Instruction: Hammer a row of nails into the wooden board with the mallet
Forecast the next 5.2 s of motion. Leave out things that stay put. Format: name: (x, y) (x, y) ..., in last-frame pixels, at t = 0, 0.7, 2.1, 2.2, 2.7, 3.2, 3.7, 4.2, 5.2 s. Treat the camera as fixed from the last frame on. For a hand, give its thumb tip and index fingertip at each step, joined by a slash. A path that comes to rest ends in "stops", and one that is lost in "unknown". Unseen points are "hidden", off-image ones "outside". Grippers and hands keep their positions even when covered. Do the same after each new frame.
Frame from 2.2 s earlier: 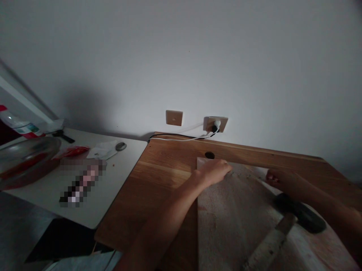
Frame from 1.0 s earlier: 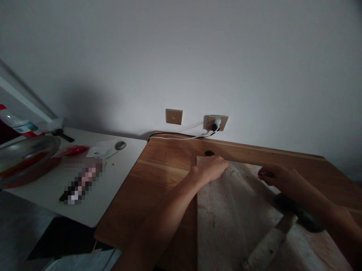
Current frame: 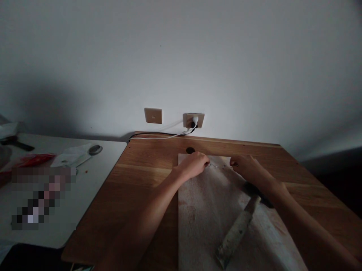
left hand: (204, 164)/(207, 169) (212, 165)/(209, 166) (209, 165)/(211, 169) (209, 165)/(211, 169) (209, 168)/(210, 168) (205, 170)/(210, 170) (208, 178)/(213, 178) stops

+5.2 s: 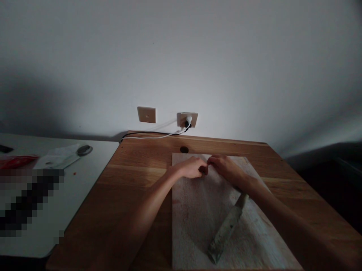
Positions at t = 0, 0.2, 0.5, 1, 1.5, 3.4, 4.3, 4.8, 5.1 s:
pale wooden board: (219, 205) (219, 205) (219, 205) (219, 205) (219, 205) (134, 201) (140, 199) (208, 206) (212, 209)
bunch of small metal nails: (207, 168) (207, 168) (213, 175) (215, 178) (207, 182) stops
left hand: (200, 175)/(206, 177) (201, 174)/(207, 176) (205, 176)/(212, 178) (207, 178)/(215, 175) (210, 171)/(215, 168) unknown
right hand: (214, 164)/(206, 167) (215, 162)/(209, 165) (220, 178)/(217, 182) (219, 177)/(215, 181) (228, 173)/(222, 173) (192, 238)/(187, 220) (205, 227)/(197, 222) (282, 231)/(275, 226) (289, 239)/(280, 230)

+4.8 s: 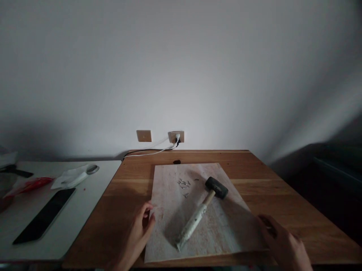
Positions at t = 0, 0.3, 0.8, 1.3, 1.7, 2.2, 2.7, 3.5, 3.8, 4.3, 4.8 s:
black rubber mallet with pale handle: (205, 205) (205, 205) (205, 205) (224, 211) (238, 207) (237, 209) (241, 210) (242, 199) (239, 198) (241, 195) (237, 190)
pale wooden board: (195, 205) (199, 207) (197, 195) stops
left hand: (153, 213)/(153, 211) (157, 205)/(158, 201) (198, 181)/(200, 179) (200, 178)/(205, 178) (206, 178)/(209, 179) (214, 170)/(219, 171) (214, 172)/(218, 173) (213, 173)/(218, 169) (212, 172)/(218, 168) stops
right hand: (257, 221)/(255, 220) (262, 226)/(258, 222) (206, 206)/(201, 199) (218, 211)/(218, 209) (236, 196)/(237, 191) (237, 197)/(233, 190) (239, 198)/(231, 194) (231, 189)/(230, 185) (231, 189)/(229, 185) (227, 172)/(226, 177) (223, 175)/(221, 177)

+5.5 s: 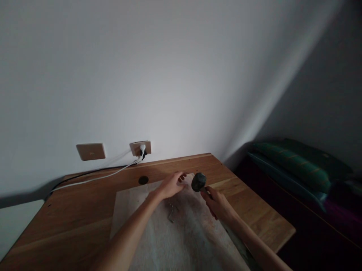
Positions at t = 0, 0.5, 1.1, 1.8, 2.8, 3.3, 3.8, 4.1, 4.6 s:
black rubber mallet with pale handle: (216, 205) (216, 209) (216, 209) (216, 209) (208, 200) (205, 203) (209, 210) (212, 220) (213, 219)
left hand: (184, 185)/(187, 179) (166, 209)/(170, 205) (179, 183)/(182, 183) (178, 187)/(181, 187) (179, 188)/(183, 184) (177, 189)/(183, 178) (174, 190)/(179, 187) (169, 206)/(172, 207) (170, 187)/(175, 186)
right hand: (202, 192)/(200, 195) (203, 194)/(201, 198) (203, 194)/(201, 198) (203, 194)/(200, 197) (193, 187)/(191, 189) (190, 190)/(189, 193) (193, 196)/(191, 199) (197, 204)/(195, 207) (198, 204)/(196, 207)

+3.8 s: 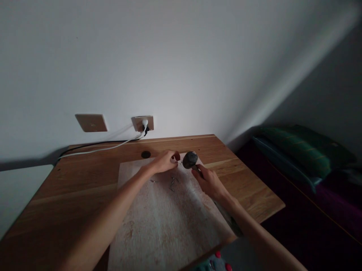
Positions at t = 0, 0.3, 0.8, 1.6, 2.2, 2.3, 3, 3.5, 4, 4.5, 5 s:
black rubber mallet with pale handle: (207, 183) (210, 191) (210, 191) (205, 183) (198, 179) (202, 181) (205, 189) stops
left hand: (175, 165)/(180, 162) (170, 178)/(172, 179) (171, 162)/(176, 161) (172, 165)/(178, 160) (171, 165)/(175, 158) (171, 165)/(173, 160) (170, 162)/(174, 163) (166, 166)/(169, 167) (165, 176)/(167, 177) (166, 165)/(169, 163) (166, 166)/(169, 166)
right hand: (193, 170)/(191, 173) (197, 178)/(194, 180) (197, 177)/(195, 180) (192, 172)/(189, 173) (185, 168)/(183, 171) (187, 170)/(185, 172) (192, 176)/(189, 178) stops

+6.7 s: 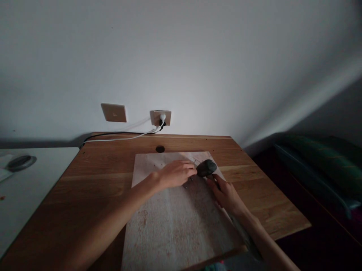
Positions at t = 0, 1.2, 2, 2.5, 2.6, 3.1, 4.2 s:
black rubber mallet with pale handle: (223, 193) (223, 194) (198, 179) (198, 178) (203, 181) (208, 190) (208, 191)
left hand: (188, 175)/(193, 178) (174, 163)/(177, 164) (170, 164)/(178, 155) (170, 164)/(177, 156) (171, 166)/(176, 159) (165, 169)/(167, 169) (166, 163)/(168, 166)
right hand: (208, 179)/(206, 181) (209, 178)/(205, 180) (185, 167)/(183, 171) (185, 167)/(184, 171) (188, 169)/(187, 173) (194, 177)/(193, 182) (194, 177)/(192, 180)

